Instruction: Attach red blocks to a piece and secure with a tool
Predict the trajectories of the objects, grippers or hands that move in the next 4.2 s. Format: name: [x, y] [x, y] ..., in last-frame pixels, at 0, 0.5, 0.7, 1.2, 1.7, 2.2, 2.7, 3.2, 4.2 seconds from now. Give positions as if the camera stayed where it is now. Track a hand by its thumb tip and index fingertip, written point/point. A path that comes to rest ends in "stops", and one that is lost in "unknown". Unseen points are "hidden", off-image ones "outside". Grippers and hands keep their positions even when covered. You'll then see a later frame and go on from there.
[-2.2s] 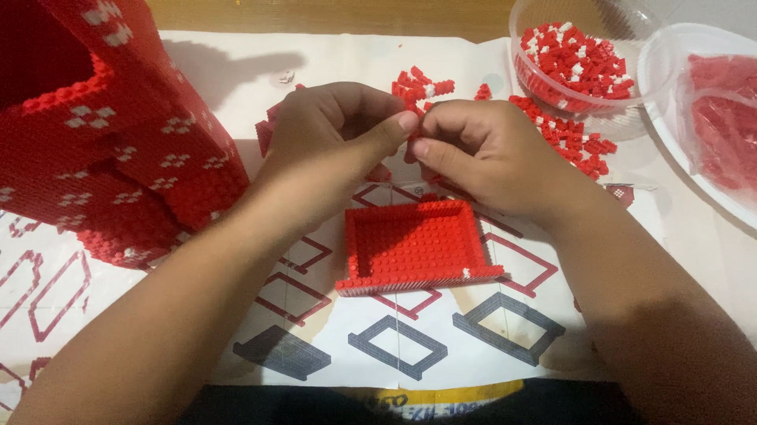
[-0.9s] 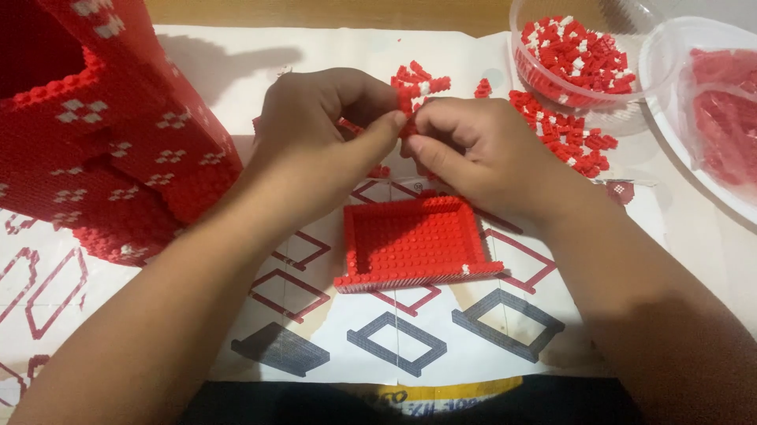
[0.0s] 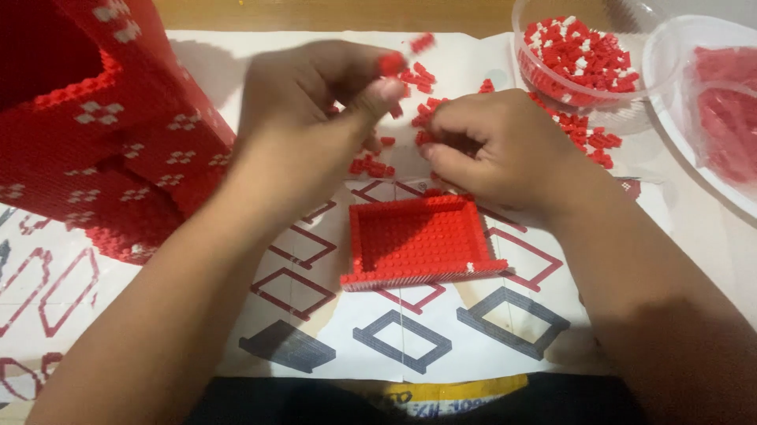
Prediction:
red rectangular block tray: [420, 241] [420, 241] [420, 241] [420, 241] [420, 241] [420, 241] [420, 241] [437, 226] [434, 227]
small red and white block cluster: [402, 56] [435, 121] [432, 117] [423, 128] [434, 131] hidden hidden hidden hidden
small red block: hidden hidden hidden hidden [385, 87] [410, 128] [493, 154] [487, 246] [480, 246]
left hand: [394, 83]/[396, 64] [405, 133]/[422, 87] [412, 141]/[421, 96] [406, 136]/[416, 124] [375, 97]/[388, 76] [402, 134]/[408, 84] [457, 179]/[459, 172] [460, 281]/[459, 267] [458, 287]/[450, 277]
right hand: [430, 154]/[458, 171] [411, 139]/[424, 138] [419, 117]/[420, 138] [419, 132]/[421, 154] [428, 132]/[423, 148] [419, 146]/[410, 98] [498, 166]/[495, 153] [485, 256]/[489, 244] [492, 251]/[483, 232]

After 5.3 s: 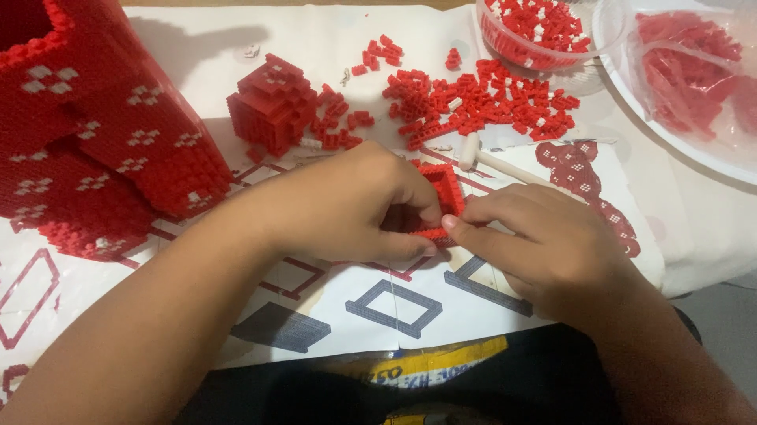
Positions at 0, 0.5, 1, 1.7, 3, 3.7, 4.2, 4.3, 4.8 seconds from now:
red rectangular block tray: [410, 207] [414, 206] [411, 208] [407, 206] [410, 207] [427, 213] [437, 221] [432, 224] [426, 205]
small white mallet: [509, 169] [509, 169] [532, 185] [550, 177] [623, 212] [621, 194] [559, 212] [551, 212] [556, 200]
left hand: [434, 259]/[430, 258] [439, 263]/[429, 259] [413, 249]/[396, 245] [415, 257]/[394, 241] [422, 245]/[405, 248] [434, 198]/[432, 197] [430, 263]/[434, 254] [425, 267]/[406, 257] [435, 233]/[407, 234]
right hand: [475, 231]/[453, 224] [529, 213]/[539, 164] [565, 220]/[568, 199] [580, 218]/[570, 207] [652, 257]/[622, 242] [647, 236]/[614, 230] [587, 235]/[575, 206] [576, 233]/[563, 206] [562, 214]/[559, 194]

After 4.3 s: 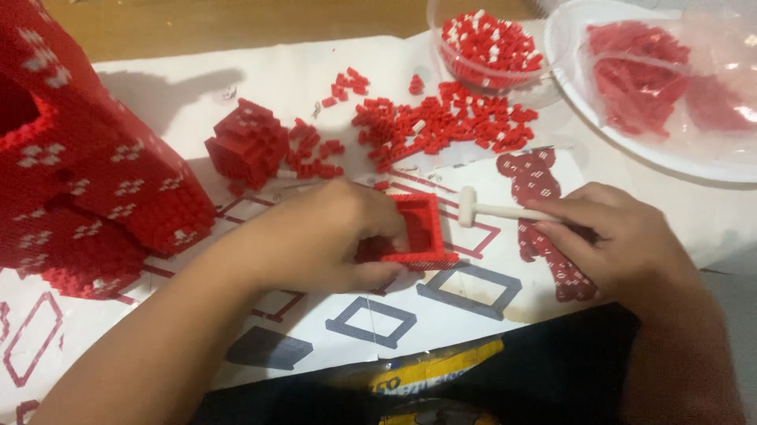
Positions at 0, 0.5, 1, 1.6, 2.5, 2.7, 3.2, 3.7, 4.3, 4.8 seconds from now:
red rectangular block tray: [390, 233] [386, 216] [397, 211] [432, 179] [432, 179] [432, 179] [432, 179] [424, 187] [401, 183] [403, 184]
small white mallet: [506, 213] [508, 201] [502, 192] [546, 146] stops
small red block: hidden hidden hidden hidden hidden hidden [429, 129] [470, 68] [448, 113] [442, 164]
left hand: [395, 273]/[377, 264] [405, 240]/[380, 243] [426, 227]/[391, 232] [425, 185]/[438, 165] [413, 166]/[436, 155] [415, 160]/[433, 150] [428, 172]/[428, 162] [451, 242]/[432, 221] [409, 220]/[401, 225] [421, 238]/[420, 211]
right hand: [544, 229]/[531, 204] [529, 212]/[527, 193] [508, 212]/[534, 198] [467, 151]/[454, 136] [462, 137]/[432, 135] [448, 134]/[440, 132] [447, 123]/[434, 126] [480, 63]/[466, 74] [458, 114]/[449, 114] [456, 163]/[439, 160]

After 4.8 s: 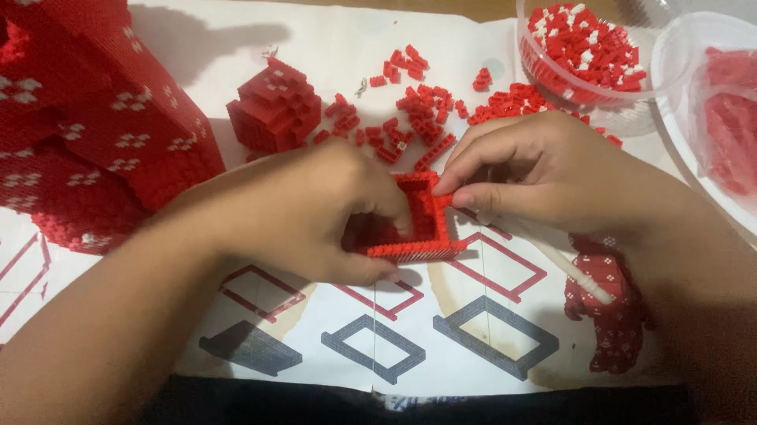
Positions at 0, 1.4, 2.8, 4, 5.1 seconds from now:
red rectangular block tray: [388, 221] [380, 222] [379, 234] [379, 234] [428, 238]
small red block: [444, 201] [454, 170] [482, 171] stops
small red block: hidden hidden [470, 112] [458, 150] [491, 261]
left hand: [394, 284]/[403, 252] [401, 273]/[398, 243] [374, 145]/[414, 108] [427, 138]/[429, 142] [461, 295]/[459, 292]
right hand: [457, 205]/[440, 197] [467, 171]/[460, 169] [481, 125]/[477, 118] [461, 174]/[469, 152] [502, 269]/[497, 257]

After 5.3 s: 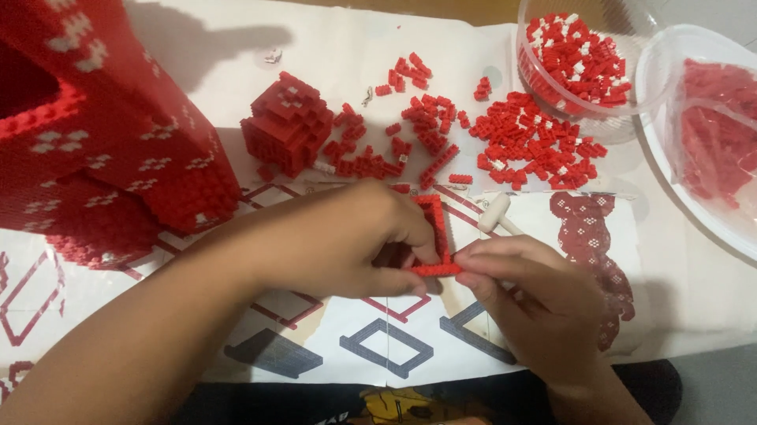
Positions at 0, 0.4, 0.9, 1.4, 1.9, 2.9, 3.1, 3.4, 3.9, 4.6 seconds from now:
red rectangular block tray: [396, 238] [395, 235] [397, 237] [397, 234] [395, 231] [390, 232] [389, 232] [387, 227] [389, 230] [396, 222]
small white mallet: [515, 231] [515, 231] [515, 231] [515, 231] [515, 231] [567, 225] [557, 246] [668, 334] [580, 305] [542, 222]
left hand: [425, 296]/[420, 290] [416, 281]/[392, 276] [412, 283]/[389, 275] [421, 283]/[408, 275] [421, 280]/[407, 277] [423, 282]/[392, 272] [430, 277]/[394, 270] [411, 275]/[386, 267] [417, 282]/[388, 270] [426, 260]/[395, 267]
right hand: [465, 270]/[461, 263] [458, 266]/[461, 263] [464, 268]/[459, 261] [476, 273]/[460, 263] [477, 283]/[463, 264] [573, 249]/[577, 246] [562, 269]/[561, 294] [662, 337]/[607, 310] [598, 318]/[585, 292] [571, 246]/[557, 276]

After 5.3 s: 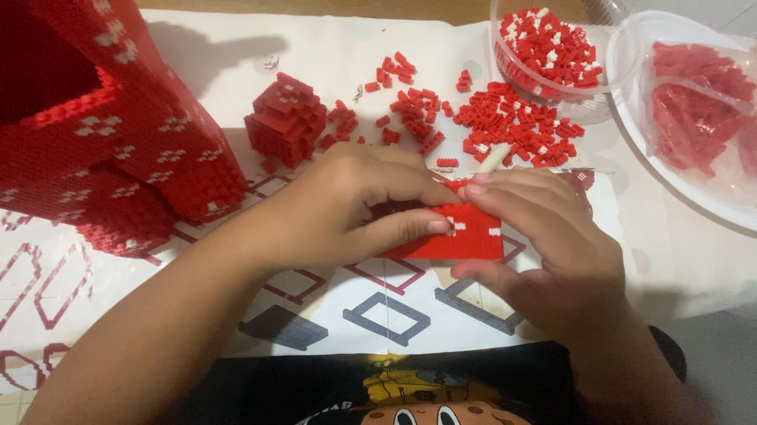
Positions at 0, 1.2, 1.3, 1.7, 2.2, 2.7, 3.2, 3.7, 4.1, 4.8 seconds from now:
red rectangular block tray: [435, 227] [484, 209] [485, 210] [483, 213] [495, 213] [489, 210] [531, 243] [495, 236] [409, 240] [439, 220]
left hand: [443, 230]/[462, 215] [454, 246]/[469, 172] [453, 254]/[471, 167] [463, 257]/[463, 185] [465, 266]/[481, 206] [459, 299]/[477, 216] [459, 293]/[486, 201] [418, 229]/[472, 191] [430, 183]/[455, 172] [419, 275]/[485, 180]
right hand: [442, 268]/[474, 193] [483, 228]/[524, 179] [480, 238]/[523, 177] [472, 253]/[521, 163] [485, 259]/[523, 184] [519, 216]/[530, 196] [550, 260]/[549, 182] [512, 235]/[552, 188] [417, 265]/[431, 238] [464, 236]/[467, 197]

